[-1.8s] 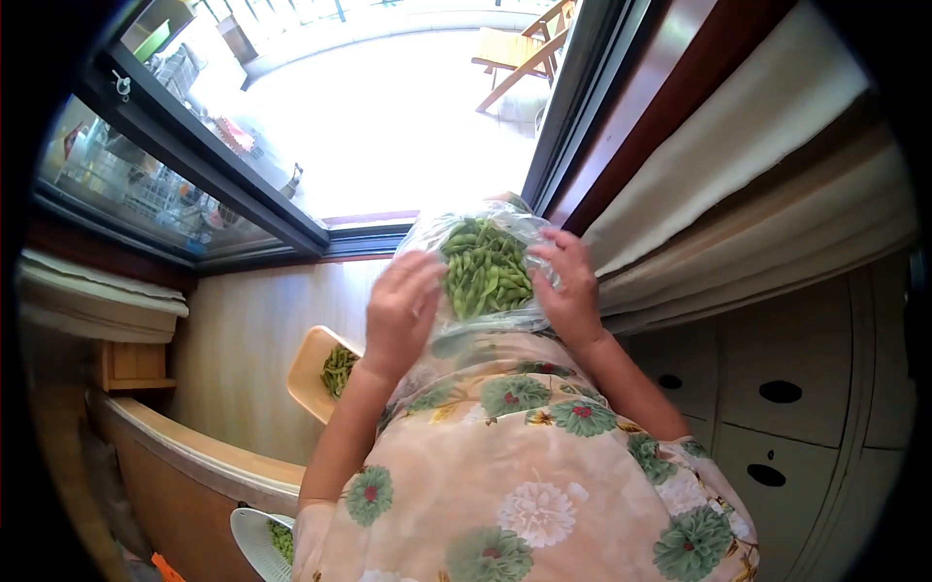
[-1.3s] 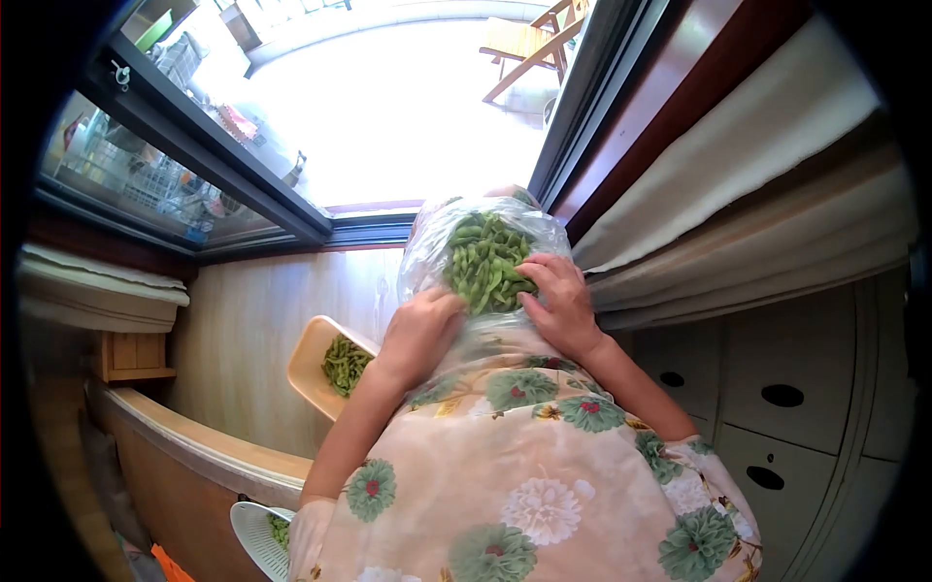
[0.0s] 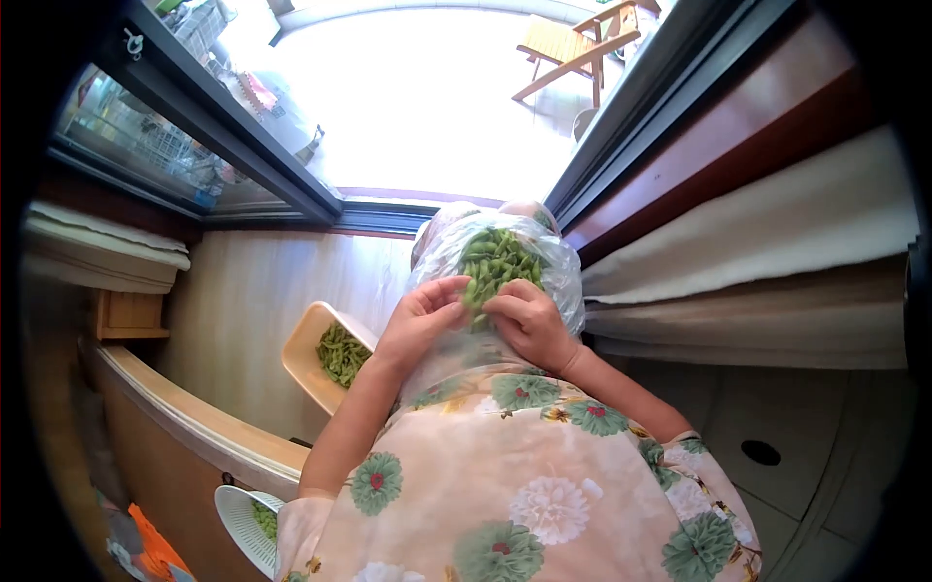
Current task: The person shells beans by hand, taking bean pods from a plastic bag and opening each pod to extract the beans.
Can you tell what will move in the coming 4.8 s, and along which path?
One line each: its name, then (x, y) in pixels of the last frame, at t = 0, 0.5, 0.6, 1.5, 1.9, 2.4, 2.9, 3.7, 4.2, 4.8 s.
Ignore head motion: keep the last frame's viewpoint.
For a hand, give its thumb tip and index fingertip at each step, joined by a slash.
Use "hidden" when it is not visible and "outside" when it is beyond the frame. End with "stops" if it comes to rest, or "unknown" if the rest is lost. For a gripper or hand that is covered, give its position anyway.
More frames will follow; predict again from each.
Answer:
green bean pod: (475, 301) (485, 303) (488, 301) (491, 298) (490, 296) (492, 297) (494, 298) (491, 302) (490, 300) (490, 291)
left hand: (462, 305)/(469, 282) (465, 317)/(478, 295) (470, 316)/(483, 293) (483, 304)/(493, 315) (489, 303)/(491, 303) (490, 307)/(488, 311) (488, 308)/(487, 316) (492, 314)/(486, 319) (491, 309)/(487, 315) (485, 300)/(485, 313)
right hand: (500, 314)/(495, 309) (505, 302)/(509, 290) (504, 302)/(506, 292) (498, 296)/(490, 292) (499, 301)/(493, 295) (499, 304)/(492, 300) (500, 304)/(493, 301) (501, 311)/(495, 306) (501, 307)/(494, 300) (497, 303)/(492, 296)

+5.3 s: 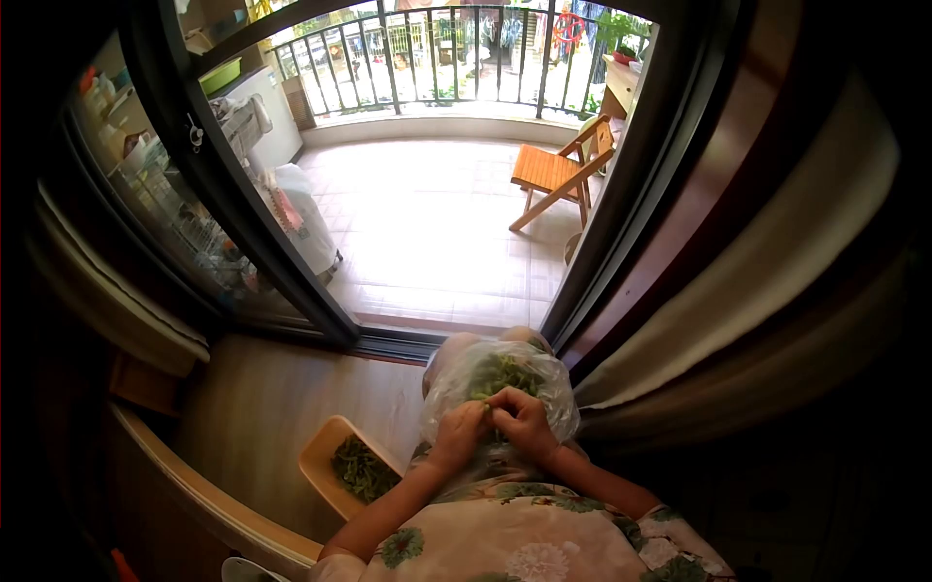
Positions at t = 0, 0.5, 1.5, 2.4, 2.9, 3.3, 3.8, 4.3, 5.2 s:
green bean pod: (486, 404) (483, 405) (494, 402) (492, 404) (491, 406) (491, 404) (477, 409) (489, 395) (496, 376)
left hand: (480, 407)/(485, 422) (474, 405)/(482, 422) (487, 407)/(491, 426) (487, 409)/(494, 427) (484, 406)/(492, 424) (481, 400)/(491, 419) (478, 405)/(489, 406) (488, 399)/(501, 405) (494, 382)/(497, 385)
right hand: (492, 413)/(490, 408) (486, 414)/(491, 410) (501, 401)/(498, 404) (499, 406)/(497, 406) (495, 409)/(499, 404) (499, 405)/(501, 401) (480, 435)/(477, 429) (499, 400)/(492, 397) (504, 372)/(495, 372)

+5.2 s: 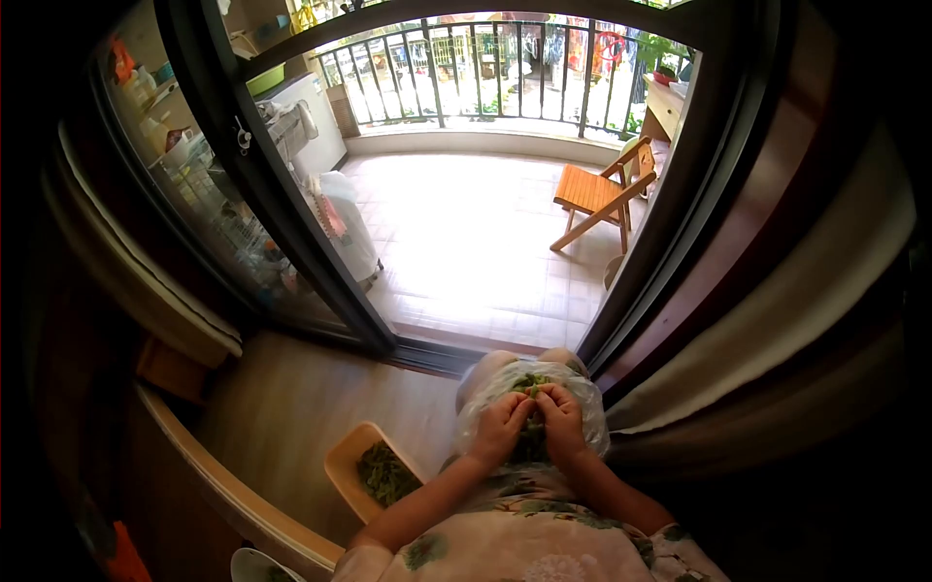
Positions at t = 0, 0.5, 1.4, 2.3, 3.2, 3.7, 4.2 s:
left hand: (529, 402)/(532, 405) (525, 404)/(523, 412) (516, 400)/(524, 416) (521, 400)/(522, 417) (512, 392)/(522, 407) (521, 399)/(527, 410) (516, 406)/(528, 401)

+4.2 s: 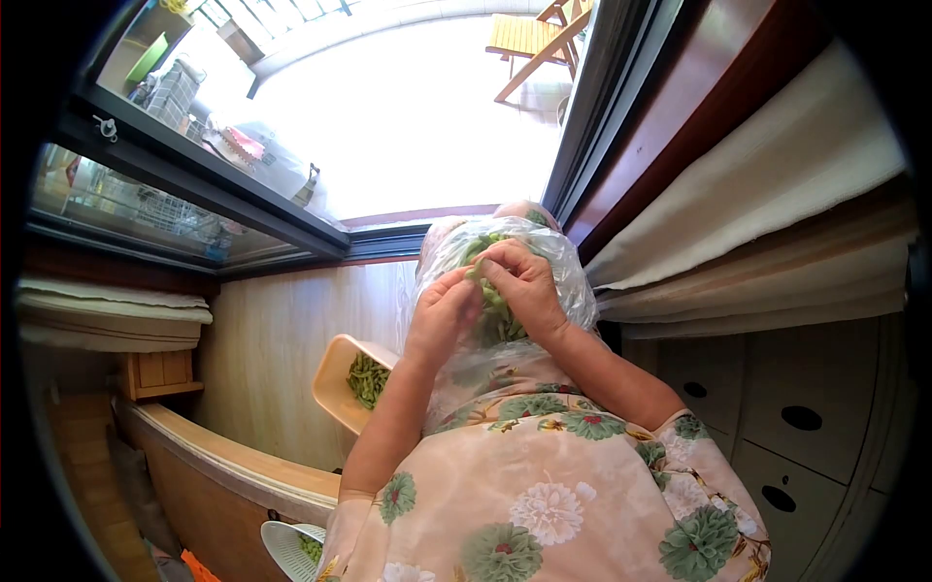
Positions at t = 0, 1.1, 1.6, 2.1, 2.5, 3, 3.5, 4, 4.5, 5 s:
white plastic colander: (294, 551) (294, 551) (294, 551) (294, 551) (294, 551) (310, 565) (306, 558) (284, 548) (269, 539) (269, 539)
green bean pod: hidden (475, 288) (474, 271) (485, 271) (473, 274) (470, 273) (468, 273) (464, 276) (475, 272) (483, 276)
left hand: (467, 283)/(482, 273) (326, 379)/(329, 368) (423, 297)/(439, 289) (395, 300)/(399, 278) (238, 492)/(227, 480) (269, 539)/(258, 533) (265, 537)/(251, 535) (243, 528)/(233, 523) (375, 336)/(370, 316) (480, 293)/(487, 282)
right hand: (486, 264)/(481, 265) (477, 292)/(474, 283) (482, 276)/(476, 266) (490, 272)/(489, 266) (475, 275)/(472, 268) (475, 274)/(472, 267) (473, 275)/(471, 267) (468, 277)/(466, 271) (476, 279)/(477, 271) (496, 270)/(485, 264)

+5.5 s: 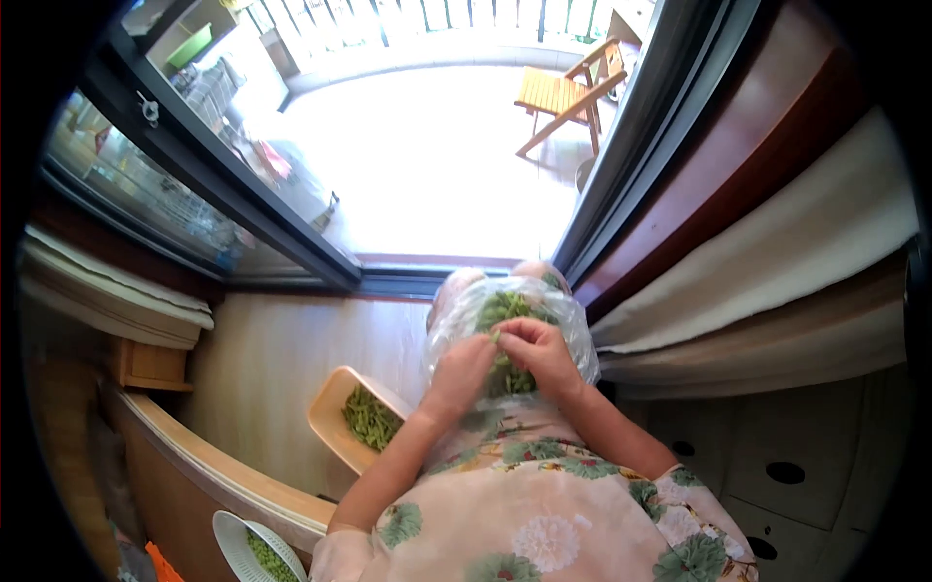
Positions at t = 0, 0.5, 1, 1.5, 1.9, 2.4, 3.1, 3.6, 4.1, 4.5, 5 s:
left hand: (491, 348)/(495, 344) (501, 351)/(495, 355) (503, 352)/(495, 358) (502, 346)/(502, 355) (495, 340)/(499, 357) (495, 333)/(512, 353) (491, 332)/(508, 347) (502, 327)/(519, 347) (514, 365)/(516, 359) (499, 343)/(520, 347) (505, 347)/(516, 349)
right hand: (502, 336)/(494, 331) (506, 344)/(500, 342) (508, 346)/(501, 342) (511, 340)/(503, 337) (511, 342)/(501, 336) (517, 335)/(507, 334) (512, 338)/(505, 338) (511, 341)/(505, 343) (511, 334)/(506, 336) (523, 323)/(516, 324) (514, 324)/(512, 331)

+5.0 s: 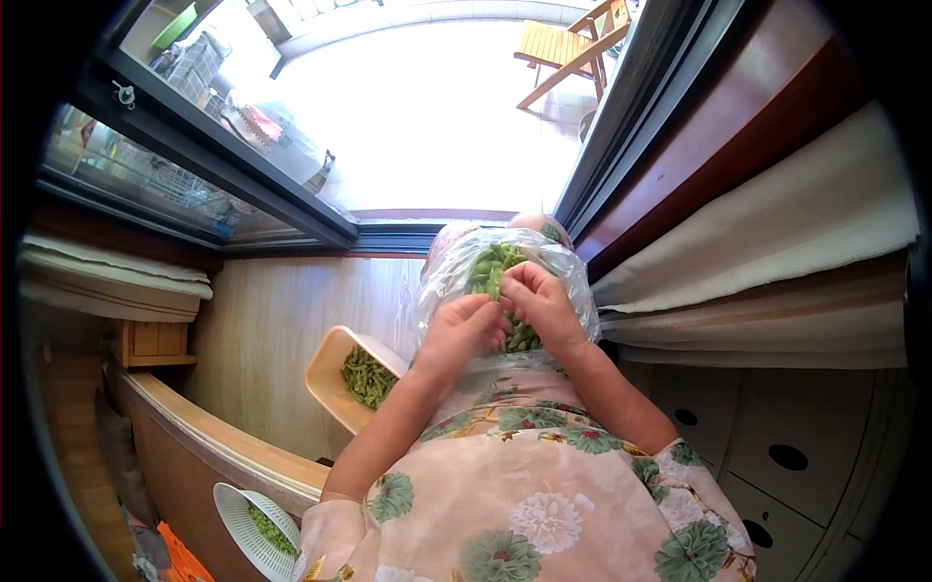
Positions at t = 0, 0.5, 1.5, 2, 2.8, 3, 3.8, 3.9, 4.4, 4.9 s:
green bean pod: (495, 285) (493, 286) (487, 293) (499, 284) (496, 278) (496, 280) (489, 280) (489, 280) (489, 282) (441, 276)
left hand: (496, 305)/(508, 306) (481, 296)/(499, 308) (472, 295)/(496, 294) (500, 306)/(507, 300) (487, 297)/(495, 313) (481, 294)/(495, 308) (482, 291)/(488, 309) (485, 293)/(491, 309) (480, 302)/(499, 299) (433, 301)/(450, 307)
right hand: (505, 280)/(504, 287) (501, 291)/(502, 295) (499, 298)/(505, 292) (502, 289)/(502, 291) stops

